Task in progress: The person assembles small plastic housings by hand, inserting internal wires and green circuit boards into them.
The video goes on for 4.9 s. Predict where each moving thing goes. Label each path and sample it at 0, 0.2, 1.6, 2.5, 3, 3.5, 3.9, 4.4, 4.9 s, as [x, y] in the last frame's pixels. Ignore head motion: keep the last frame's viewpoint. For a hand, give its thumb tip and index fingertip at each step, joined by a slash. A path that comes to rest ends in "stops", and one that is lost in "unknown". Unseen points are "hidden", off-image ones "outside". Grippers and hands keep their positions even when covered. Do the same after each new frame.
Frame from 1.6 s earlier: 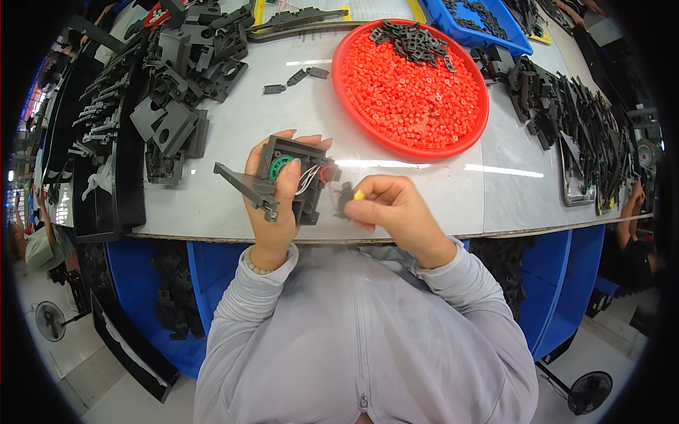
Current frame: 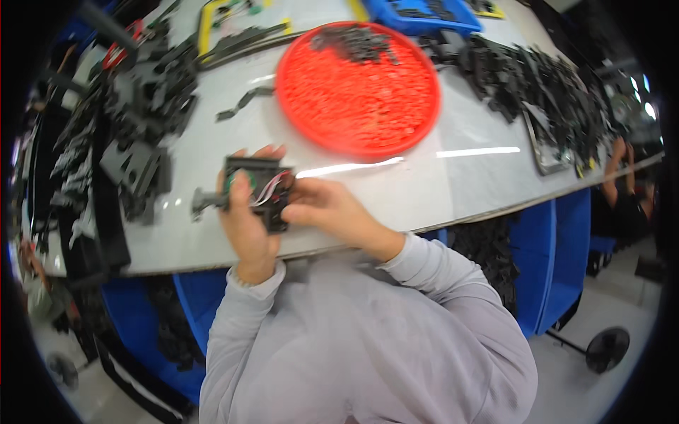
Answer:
grey housing with rail and green speaker: [258, 193] [242, 193] [268, 195] [262, 199] [269, 203] [254, 209] [253, 211] [253, 214] [245, 215]
grey housing cover plate: hidden hidden [438, 159] [428, 167] [377, 211] [286, 220] [285, 220] [261, 205] [248, 208]
left hand: [237, 173]/[243, 151] [226, 170]/[234, 149] [254, 175]/[261, 151] [193, 211]/[253, 152] [192, 221]/[262, 152] [202, 236]/[268, 160] [226, 241]/[272, 163] [190, 230]/[246, 161] [181, 231]/[241, 170]
right hand: [286, 216]/[274, 193] [344, 181]/[335, 169] [433, 172]/[442, 142] [430, 169]/[447, 143] [388, 223]/[376, 170] [304, 232]/[269, 191] [302, 234]/[269, 194] [292, 261]/[283, 171] [280, 258]/[272, 181]

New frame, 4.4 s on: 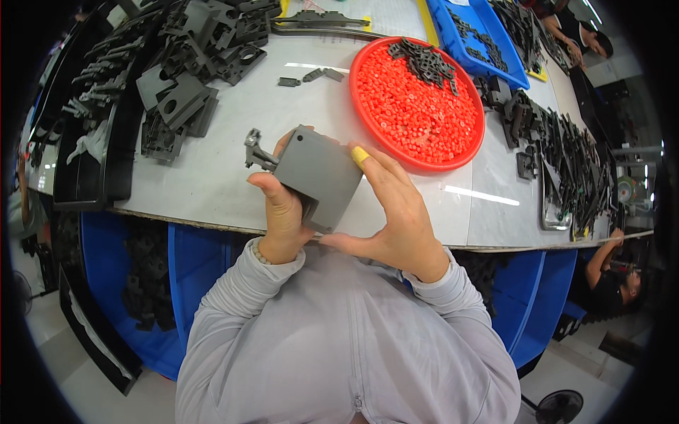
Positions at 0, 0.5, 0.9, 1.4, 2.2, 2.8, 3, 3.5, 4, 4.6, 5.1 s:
grey housing with rail and green speaker: [309, 181] [314, 179] [315, 178] [308, 172] [316, 153] [250, 166] [87, 176] [61, 142] [65, 147] [100, 132] [94, 138]
grey housing cover plate: [320, 175] [307, 174] [305, 173] [306, 165] [302, 168] [266, 172] [119, 163] hidden hidden hidden hidden
left hand: [236, 176]/[309, 130] [222, 174]/[305, 136] [227, 163]/[303, 136] [275, 153]/[304, 114] [263, 135]/[305, 120] [281, 187]/[252, 134] [126, 170]/[97, 140] [69, 132]/[62, 135] [79, 143]/[75, 141] [121, 143]/[116, 127] [96, 173]/[91, 153]
right hand: [330, 239]/[358, 150] [322, 232]/[346, 156] [318, 229]/[345, 151] [336, 181]/[333, 145] [296, 206]/[344, 126] [306, 196]/[311, 132] [325, 195]/[324, 143] [332, 176]/[335, 136] [338, 168]/[341, 133] [336, 171]/[338, 136] [349, 200]/[342, 163]

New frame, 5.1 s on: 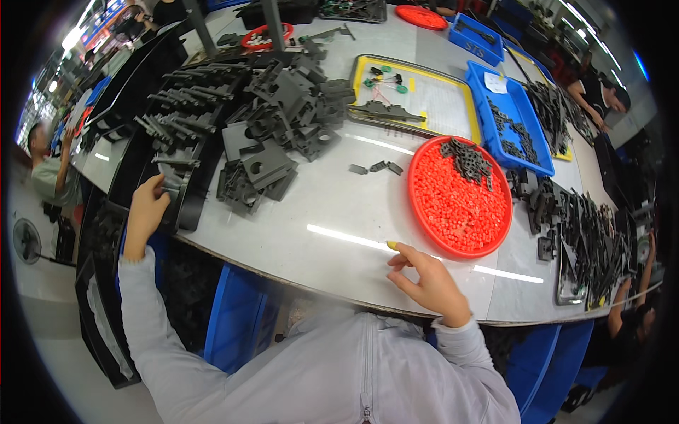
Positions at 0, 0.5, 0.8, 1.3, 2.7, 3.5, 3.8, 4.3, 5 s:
grey housing shell with round hole: [267, 166] [274, 166] [265, 160] [257, 164] [292, 206] [366, 260] [368, 261] [377, 264] [338, 248]
grey rail with wired circuit board: [386, 110] [383, 112] [396, 87] [482, 38] [383, 221] [379, 254] [378, 255] [389, 257] [410, 244]
left hand: [164, 196]/[161, 175] [279, 190]/[264, 145] [276, 177]/[258, 143] [220, 163]/[270, 157] [294, 218]/[287, 166] [384, 289]/[388, 233] [386, 289]/[386, 260] [389, 294]/[397, 250] [330, 267]/[365, 210]
right hand: [395, 276]/[394, 246] [407, 120]/[401, 98] [412, 96]/[409, 91] [490, 63]/[478, 55] [407, 245]/[392, 239] [401, 270]/[403, 253] [399, 268]/[402, 254] [411, 275]/[412, 261] [432, 260]/[430, 257]

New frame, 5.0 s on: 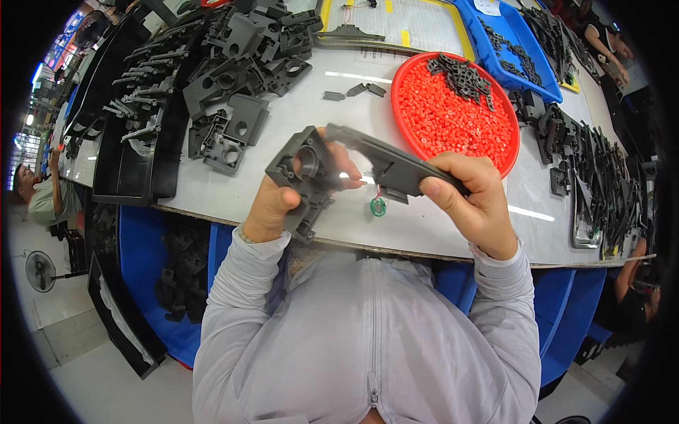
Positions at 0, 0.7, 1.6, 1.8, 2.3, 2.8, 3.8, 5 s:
grey housing shell with round hole: [303, 180] [335, 196] [347, 187] [311, 180] [301, 209] [330, 174] [336, 178] [369, 205]
grey rail with wired circuit board: [393, 166] [354, 184] [359, 149] [310, 151] [246, 220] [297, 140] [310, 128] [368, 153]
small grey two-hole plate: hidden hidden hidden hidden hidden hidden [430, 195] [448, 206]
small grey two-hole plate: hidden hidden hidden hidden hidden hidden [423, 193] [427, 206]
left hand: [290, 203]/[336, 133] [360, 241]/[366, 154] [367, 201]/[374, 164] [317, 209]/[339, 136] [278, 214]/[325, 163] [287, 183]/[357, 128] [298, 174]/[366, 133] [365, 172]/[391, 181]
right hand: [423, 184]/[421, 181] [384, 198]/[388, 186] [392, 161]/[382, 138] [459, 117]/[440, 104] [485, 109]/[485, 99] [454, 90]/[462, 71] [425, 207]/[431, 180] [469, 155]/[469, 148]

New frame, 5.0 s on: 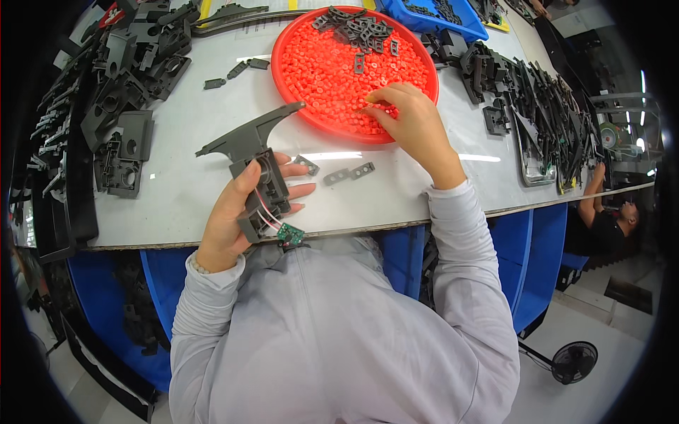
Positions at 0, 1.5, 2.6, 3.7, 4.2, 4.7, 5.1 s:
grey housing shell with round hole: [264, 194] [258, 236] hidden [259, 226] [258, 226] [257, 221] [252, 215]
grey rail with wired circuit board: [249, 136] [244, 180] hidden [244, 171] [242, 171] [236, 166] [229, 177]
small grey two-hole plate: [363, 171] [363, 171] [363, 171] [363, 166] [363, 169] [362, 168] [311, 193]
small red buttons: hidden hidden [357, 79] [361, 166] [363, 168] [359, 168] [310, 194]
left hand: [247, 159]/[286, 159] [240, 214]/[284, 193] unknown
right hand: [379, 109]/[377, 101] [356, 96]/[357, 88] [362, 81]/[363, 75] [365, 172]/[362, 162] [368, 177]/[367, 161] [370, 176]/[363, 165] [326, 204]/[328, 188]

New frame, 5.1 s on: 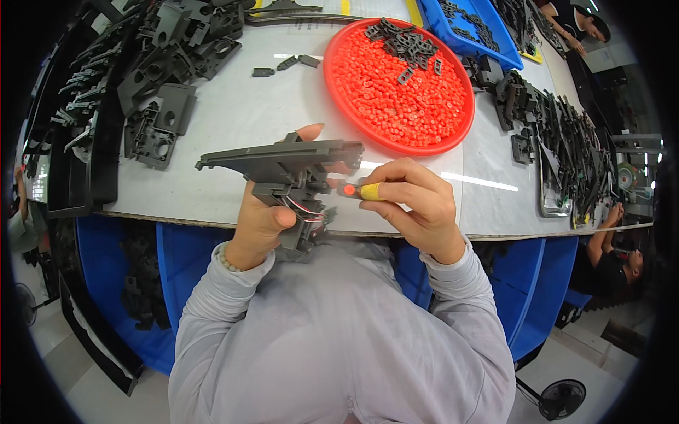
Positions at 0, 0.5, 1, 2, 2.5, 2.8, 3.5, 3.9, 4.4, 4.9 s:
grey housing shell with round hole: [294, 201] [299, 179] [303, 176] [289, 172] [294, 170] [295, 165] [289, 163] [279, 164] [266, 166] [256, 163]
grey rail with wired circuit board: [278, 161] [299, 192] [306, 193] [284, 181] [297, 189] [297, 181] [289, 175] [278, 167] [220, 116] [232, 147]
small grey two-hole plate: [351, 191] hidden hidden hidden hidden hidden hidden hidden [309, 173] [293, 161]
small red buttons: [350, 191] hidden hidden hidden hidden hidden hidden hidden [307, 172] [293, 161]
left hand: [290, 224]/[310, 128] [312, 256]/[316, 128] [323, 250]/[319, 123] [303, 238]/[300, 119] [315, 242]/[310, 117] [319, 237]/[311, 115] [314, 234]/[303, 106] [300, 230]/[298, 104] [239, 187]/[285, 92] [273, 159]/[269, 96]
right hand: [364, 203]/[370, 188] [354, 209]/[350, 195] [360, 204]/[350, 187] [331, 195]/[331, 185] [340, 190]/[329, 178] [343, 188]/[332, 181] [329, 188]/[329, 173] [332, 197]/[335, 161] [311, 228]/[300, 222] [330, 215]/[326, 213]

